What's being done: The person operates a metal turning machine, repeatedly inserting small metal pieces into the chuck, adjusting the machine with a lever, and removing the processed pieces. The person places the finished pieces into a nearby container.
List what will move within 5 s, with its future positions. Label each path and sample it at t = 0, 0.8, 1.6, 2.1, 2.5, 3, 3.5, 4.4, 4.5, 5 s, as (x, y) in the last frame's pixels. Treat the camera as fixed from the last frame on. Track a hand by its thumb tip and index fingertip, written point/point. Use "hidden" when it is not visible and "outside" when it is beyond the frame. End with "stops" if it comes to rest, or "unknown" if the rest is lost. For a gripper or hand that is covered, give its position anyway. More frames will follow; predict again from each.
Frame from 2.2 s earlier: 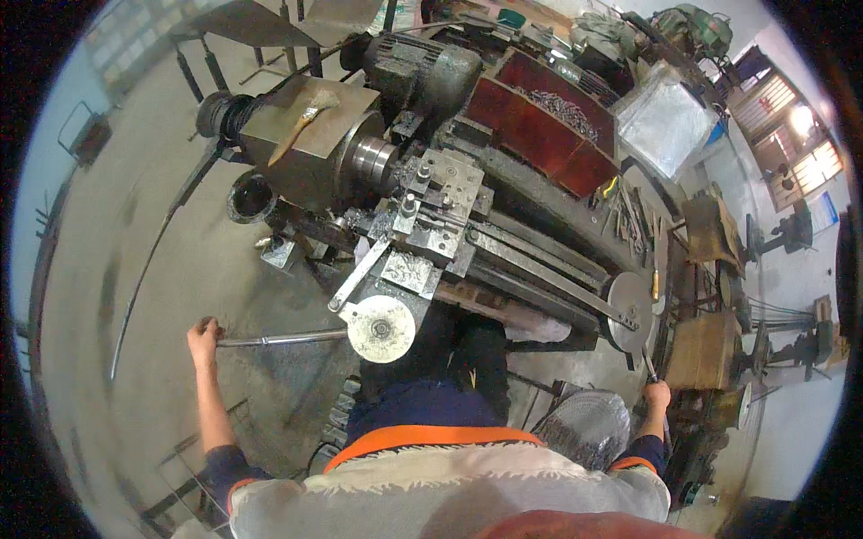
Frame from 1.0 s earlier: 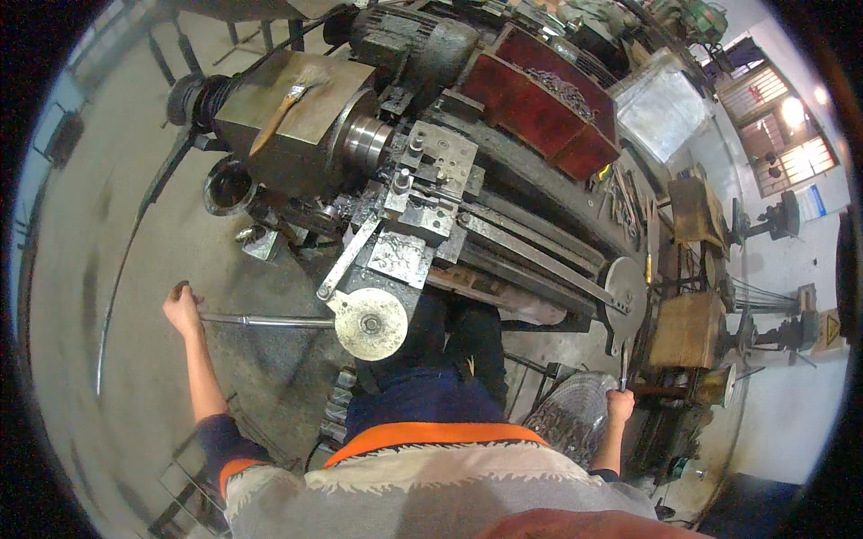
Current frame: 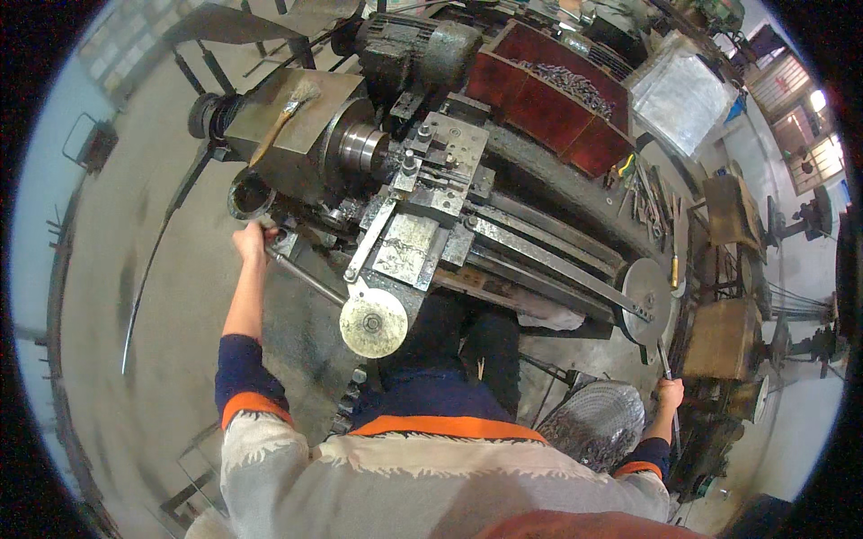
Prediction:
steel feed lever with grey disc: (669, 377) (649, 393) (685, 380) stops
long steel chuck lever: (156, 245) (156, 245) (156, 245) (156, 245) (156, 245) (174, 279) (193, 255) stops
small hollow metal piece: hidden hidden hidden hidden hidden hidden (446, 235) (490, 262) (496, 256) hidden
left hand: (259, 225)/(265, 226) (254, 219)/(260, 222) (258, 238)/(246, 230) (288, 246)/(279, 236) (248, 247)/(245, 234) (190, 290)/(172, 292) (296, 256)/(297, 236) (454, 263)/(462, 254) (434, 251)/(439, 243) (331, 227)/(333, 224)
right hand: (667, 379)/(671, 386) (643, 394)/(649, 401) (622, 397)/(642, 387) (628, 375)/(637, 364) (560, 223)/(558, 189) (383, 173)/(384, 159) (465, 285)/(445, 251) (498, 319)/(488, 277) (504, 315)/(494, 274) (587, 129)/(592, 97)

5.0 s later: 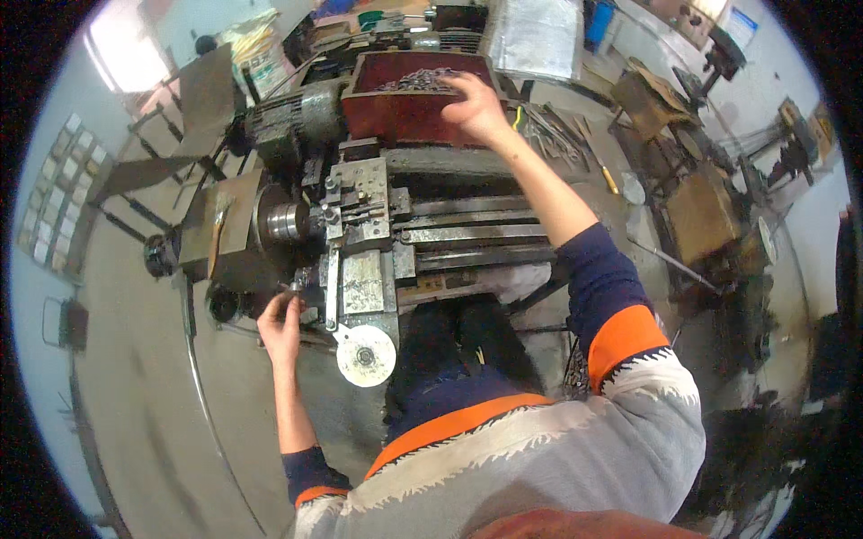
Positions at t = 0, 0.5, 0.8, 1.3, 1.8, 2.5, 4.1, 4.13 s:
long steel chuck lever: (197, 380) (197, 380) (197, 380) (197, 380) (197, 380) hidden (205, 397) (205, 396)
small hollow metal piece: hidden hidden hidden hidden (605, 352) (463, 278) (311, 215) (311, 216)
left hand: (295, 300)/(296, 297) (288, 317)/(286, 309) (286, 316)/(281, 305) (289, 309)/(281, 298) (290, 311)/(285, 301) (448, 277)/(445, 277) (219, 425)/(211, 426) (219, 424)/(212, 428)
right hand: (447, 113)/(439, 84) (634, 292)/(634, 286) (614, 358)/(614, 356) (600, 368)/(603, 363) (600, 363)/(604, 362) (492, 307)/(471, 289) (330, 224)/(321, 219) (330, 225)/(321, 219)

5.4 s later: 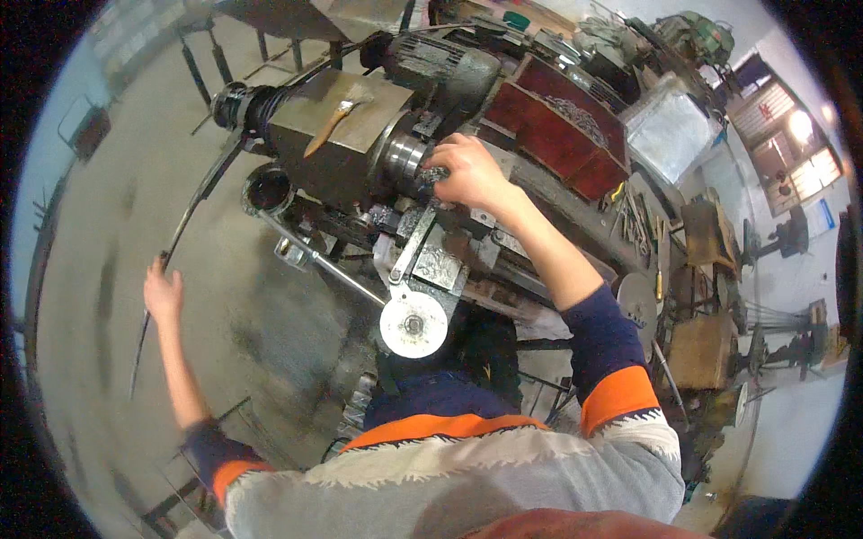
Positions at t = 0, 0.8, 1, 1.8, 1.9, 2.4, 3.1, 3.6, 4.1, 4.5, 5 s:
steel feed lever with pale disc: (324, 263) (324, 263) (324, 263) (333, 271) (333, 272) (333, 271) (312, 282) (301, 327) stops
steel feed lever with grey disc: (667, 373) (670, 373) (671, 379) (639, 390) (637, 390) (635, 391) (661, 384) (639, 393) (637, 388) (662, 382) (676, 368)
left hand: (171, 270)/(163, 257) (267, 262)/(264, 247) (262, 254)/(260, 240) (283, 207)/(282, 210) (283, 208)/(284, 211) (282, 208)/(281, 213) (245, 238)/(242, 239) (227, 310)/(220, 309) (227, 301)/(221, 298) (225, 312)/(221, 316) (265, 249)/(256, 241)
right hand: (450, 185)/(438, 168) (647, 341)/(654, 329) (656, 366)/(665, 357) (633, 405)/(640, 404) (630, 407)/(637, 407) (627, 409)/(633, 409) (655, 374)/(659, 381) (631, 405)/(636, 408) (629, 397)/(639, 395) (651, 364)/(657, 358) (643, 365)/(660, 356)

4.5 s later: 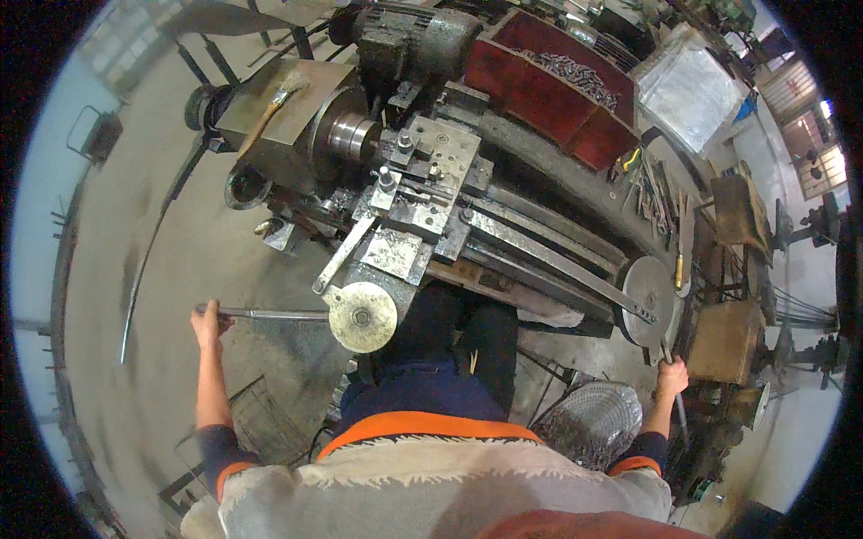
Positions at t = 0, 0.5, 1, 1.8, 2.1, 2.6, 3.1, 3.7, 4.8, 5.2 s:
steel feed lever with grey disc: (674, 385) (691, 375) stops
long steel chuck lever: (154, 240) (154, 240) (154, 240) (164, 241) (183, 249) (144, 288) (144, 288) (169, 278) (139, 255) (139, 255)
small hollow metal piece: hidden hidden hidden hidden hidden (351, 165) (338, 188) (382, 138) hidden hidden
left hand: (214, 302)/(211, 306) (254, 237)/(246, 230) (281, 233)/(275, 232) (163, 274)/(148, 274) (195, 286)/(179, 285) (334, 156)/(364, 163) (317, 198)/(322, 201) (186, 300)/(185, 305) (241, 225)/(240, 217) (263, 228)/(264, 224)
right hand: (666, 362)/(673, 356) (656, 363)/(676, 355) (651, 378)/(658, 373) (377, 152)/(383, 141) (382, 147)/(387, 135) (372, 213)/(341, 184) (365, 210)/(359, 193) (390, 148)/(390, 142) (457, 146)/(449, 125) (637, 273)/(634, 256)

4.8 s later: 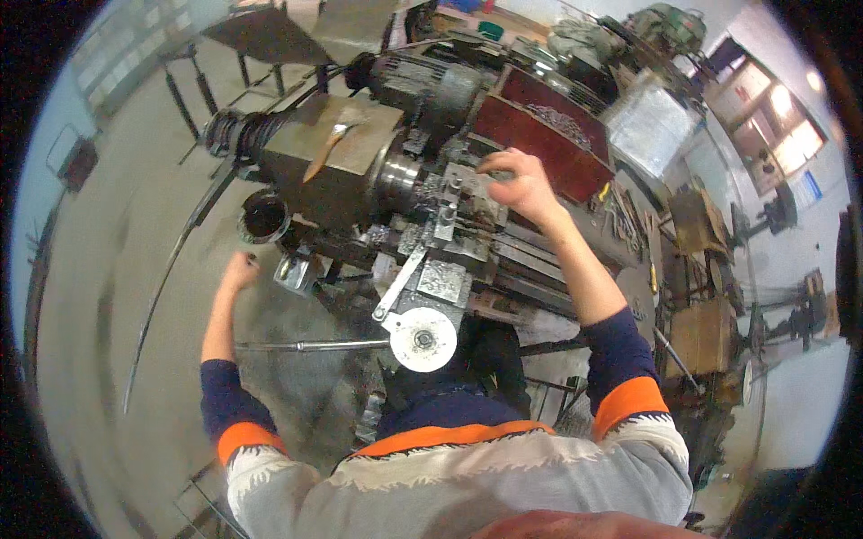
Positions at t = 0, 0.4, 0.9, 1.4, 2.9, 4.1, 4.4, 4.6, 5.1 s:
steel feed lever with pale disc: (316, 346) (316, 346) (321, 347) (322, 352) (338, 291) (329, 281) stops
steel feed lever with grey disc: (677, 358) (677, 358) (673, 359) (651, 371) (648, 372) (673, 375) stops
left hand: (254, 262)/(250, 254) (274, 266)/(274, 263) (244, 313)/(240, 312) (234, 325)/(231, 327) (274, 224)/(267, 220) (288, 267)/(281, 271) (296, 265)/(295, 264) (298, 262)/(295, 258) (304, 259)/(298, 258)
right hand: (496, 190)/(487, 171) (629, 282)/(624, 269) (661, 353)/(666, 344) (645, 382)/(653, 378) (643, 383)/(648, 388) (639, 372)/(649, 367) (645, 363)/(650, 364) (658, 345)/(662, 348) (653, 335)/(660, 331)

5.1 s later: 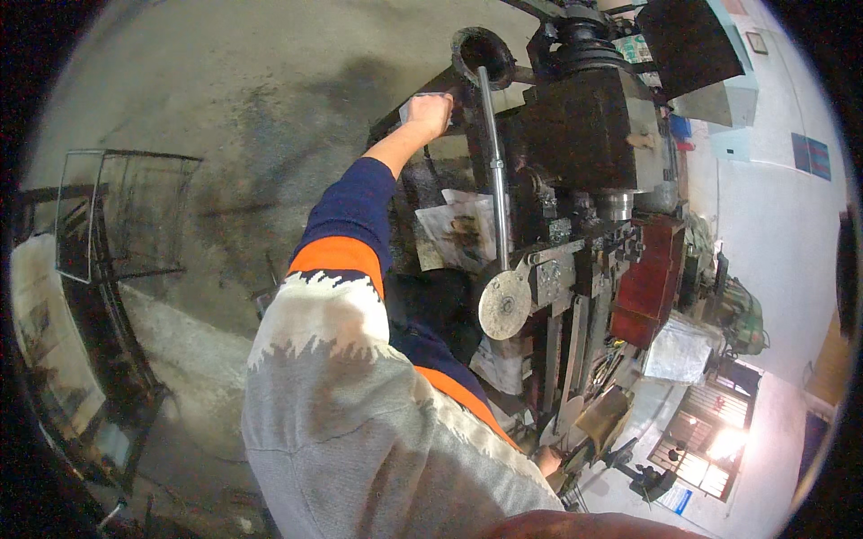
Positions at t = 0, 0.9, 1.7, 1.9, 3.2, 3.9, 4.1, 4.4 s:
long steel chuck lever: outside outside outside outside (484, 67) stops
small hollow metal piece: hidden hidden hidden hidden (610, 309) (598, 359) stops
left hand: (446, 114)/(442, 107) (444, 114)/(442, 106) (427, 59)/(429, 44) outside (554, 204)/(564, 186) (593, 362)/(601, 358) stops
right hand: (544, 447)/(547, 449) (541, 450)/(541, 456) (616, 363)/(626, 349) (633, 295)/(643, 276) (585, 345)/(600, 316) (576, 392)/(582, 362) stops

